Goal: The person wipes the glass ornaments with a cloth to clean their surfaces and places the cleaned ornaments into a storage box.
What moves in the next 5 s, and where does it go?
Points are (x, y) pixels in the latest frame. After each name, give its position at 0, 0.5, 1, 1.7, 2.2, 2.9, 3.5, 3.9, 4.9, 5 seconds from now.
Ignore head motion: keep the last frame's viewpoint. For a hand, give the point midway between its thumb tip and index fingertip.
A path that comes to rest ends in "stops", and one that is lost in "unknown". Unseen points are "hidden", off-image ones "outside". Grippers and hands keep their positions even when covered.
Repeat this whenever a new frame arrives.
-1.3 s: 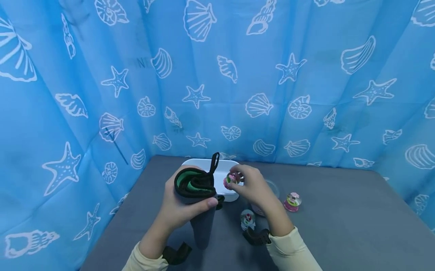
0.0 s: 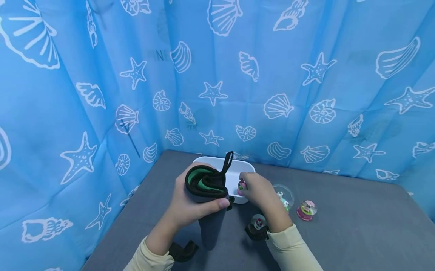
dark gray and green folded cloth: (207, 195) (207, 195) (206, 194) (208, 197) (209, 200) (209, 205) (213, 206) stops
left hand: (225, 185) (224, 184) (223, 183) (227, 186) (228, 189) (228, 194) (233, 196) stops
right hand: (243, 187) (242, 187) (242, 187) (242, 184) (240, 202) (253, 223) (263, 222) (261, 225) (259, 228) (259, 228)

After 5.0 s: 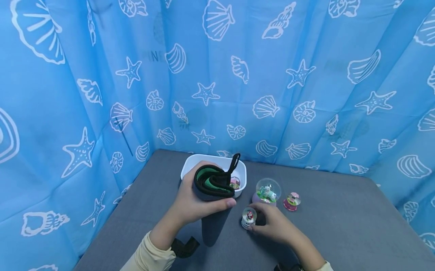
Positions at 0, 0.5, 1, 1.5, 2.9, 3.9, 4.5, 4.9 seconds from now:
dark gray and green folded cloth: (213, 194) (213, 194) (213, 195) (213, 195) (216, 197) (224, 206) stops
small snowman globe with white base: (249, 219) (249, 219) (249, 220) (247, 223) (260, 196) (245, 206) stops
left hand: (231, 185) (231, 184) (231, 185) (232, 185) (236, 189) (245, 199) stops
right hand: (251, 218) (252, 224) (252, 223) (251, 228) (267, 201) (252, 209) stops

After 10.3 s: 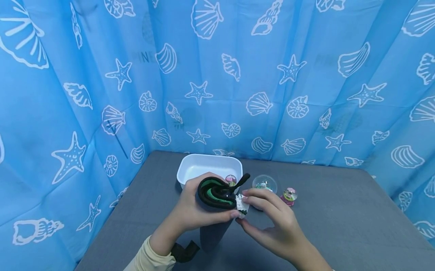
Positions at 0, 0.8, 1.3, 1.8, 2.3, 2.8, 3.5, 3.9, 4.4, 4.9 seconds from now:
small snowman globe with white base: (237, 202) (237, 203) (238, 207) (238, 206) (244, 206) (250, 203) (252, 203) (250, 207) (245, 206) (243, 205)
right hand: (246, 210) (246, 208) (250, 206) (243, 209) (252, 207) (254, 200) (254, 197) (255, 202) (250, 203) (249, 205)

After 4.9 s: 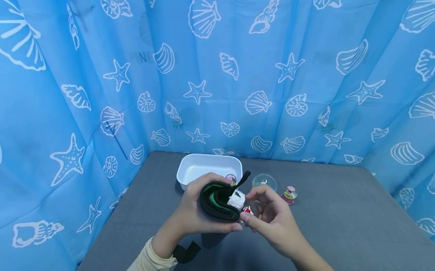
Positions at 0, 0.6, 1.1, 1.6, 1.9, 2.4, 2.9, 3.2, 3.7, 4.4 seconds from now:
small snowman globe with white base: (242, 205) (237, 206) (235, 205) (234, 200) (235, 198) (237, 201) stops
right hand: (249, 205) (245, 212) (243, 214) (245, 205) (247, 202) (249, 200) (253, 205) (252, 200) (253, 210) (248, 209)

